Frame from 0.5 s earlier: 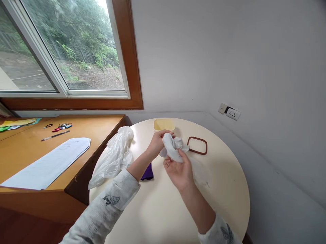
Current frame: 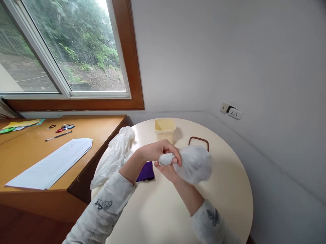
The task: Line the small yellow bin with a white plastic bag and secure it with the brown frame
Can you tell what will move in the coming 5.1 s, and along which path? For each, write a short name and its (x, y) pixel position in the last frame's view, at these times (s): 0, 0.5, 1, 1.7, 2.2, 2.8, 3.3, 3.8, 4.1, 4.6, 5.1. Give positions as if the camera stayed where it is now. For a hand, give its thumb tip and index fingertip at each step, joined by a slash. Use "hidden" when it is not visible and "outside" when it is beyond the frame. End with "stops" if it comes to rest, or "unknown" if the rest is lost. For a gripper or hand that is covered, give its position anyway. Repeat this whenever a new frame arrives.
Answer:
filled white plastic bag: (193, 163) (177, 174) (172, 166) (170, 170) (170, 171) (170, 173) (173, 169) (174, 167) (174, 166) (175, 157) (175, 151)
left hand: (178, 163)/(179, 165) (165, 144)/(165, 148) (163, 143)/(166, 143) (161, 146)/(159, 151) (159, 146)/(161, 154) (162, 149)/(169, 153) (170, 156)/(172, 161) (171, 162)/(170, 167) (168, 163)/(169, 166) (165, 160)/(168, 161) (165, 159)/(169, 159)

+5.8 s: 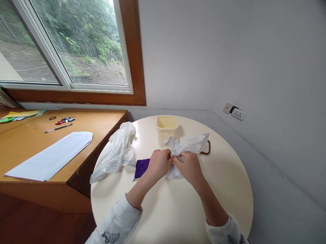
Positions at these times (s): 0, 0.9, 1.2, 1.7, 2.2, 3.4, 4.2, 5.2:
filled white plastic bag: (178, 150) (177, 151) (176, 152) (175, 167) (176, 170) (179, 169) (174, 170) (175, 173)
left hand: (170, 158)/(168, 163) (176, 160)/(179, 161) (175, 155)/(177, 154) (180, 159)/(179, 157) (178, 157)/(170, 164) (175, 162)/(169, 168) (172, 157)/(170, 165) (167, 161)/(175, 160)
right hand: (175, 157)/(179, 163) (181, 153)/(177, 153) (179, 154)/(178, 157) (182, 154)/(177, 156) (179, 154)/(180, 159) (183, 149)/(183, 156) (178, 152)/(178, 156) (181, 154)/(183, 159)

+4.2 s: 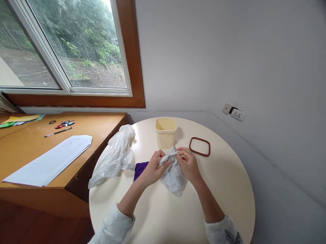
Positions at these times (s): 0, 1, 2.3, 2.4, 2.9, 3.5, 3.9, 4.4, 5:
filled white plastic bag: (173, 174) (174, 176) (173, 182) (173, 183) (169, 182) (166, 180) stops
left hand: (171, 160)/(169, 168) (166, 164)/(174, 163) (168, 166)/(170, 171) (168, 166)/(172, 168) (159, 163)/(162, 163) (155, 152)/(156, 157) (153, 152)/(157, 153) (154, 153)/(159, 149) (153, 153)/(160, 148)
right hand: (177, 155)/(177, 160) (180, 157)/(181, 162) (176, 159)/(173, 160) (176, 160)/(176, 164) (173, 162)/(170, 160) (172, 166)/(174, 166) (167, 168)/(171, 168) (171, 164)/(175, 166) (173, 162)/(180, 167)

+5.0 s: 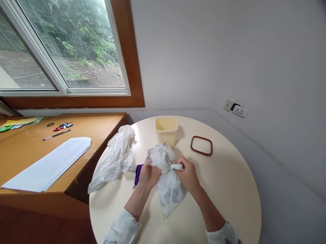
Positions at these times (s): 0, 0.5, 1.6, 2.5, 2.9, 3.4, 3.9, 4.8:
filled white plastic bag: (169, 182) (171, 186) (173, 186) (193, 164) (201, 122) (198, 125) (195, 128) (195, 128)
left hand: (154, 155)/(161, 150) (175, 173)/(174, 165) (171, 165)/(170, 168) (163, 160)/(167, 159) (165, 159)/(169, 162) (165, 159)/(168, 163) (165, 161)/(162, 165) (155, 162)/(152, 165)
right hand: (175, 164)/(182, 169) (176, 163)/(179, 167) (168, 172)/(168, 164) (192, 149)/(190, 150) (206, 117)/(206, 117) unknown

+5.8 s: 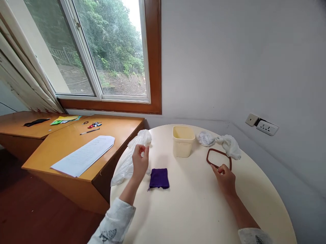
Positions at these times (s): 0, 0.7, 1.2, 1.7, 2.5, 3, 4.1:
empty white plastic bag: (128, 159) (134, 154) (136, 152) (142, 154) (185, 187) (208, 168) hidden
small yellow bin: (183, 141) (183, 141) (183, 141) (183, 141) (183, 141) (183, 141) (188, 160)
left hand: (148, 146)/(146, 149) (150, 159)/(141, 150) (145, 159)/(143, 153) (141, 145)/(144, 138) (183, 167)/(191, 171) (175, 155)/(175, 153) (186, 162)/(184, 161)

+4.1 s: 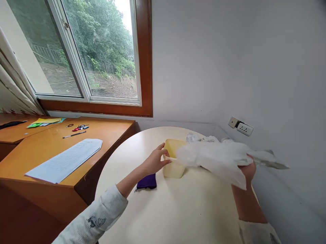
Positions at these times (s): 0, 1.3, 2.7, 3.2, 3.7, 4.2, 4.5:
empty white plastic bag: hidden (179, 148) (176, 172) (178, 171) (179, 165) (179, 171) (178, 174)
small yellow bin: (174, 159) (178, 169) (178, 169) (178, 169) (178, 169) (178, 167) (178, 170)
left hand: (171, 161)/(169, 160) (168, 144)/(171, 147) (143, 179)/(144, 177) (160, 171)/(159, 150) (169, 144)/(168, 148) (169, 146)/(169, 150) (168, 156)/(164, 155)

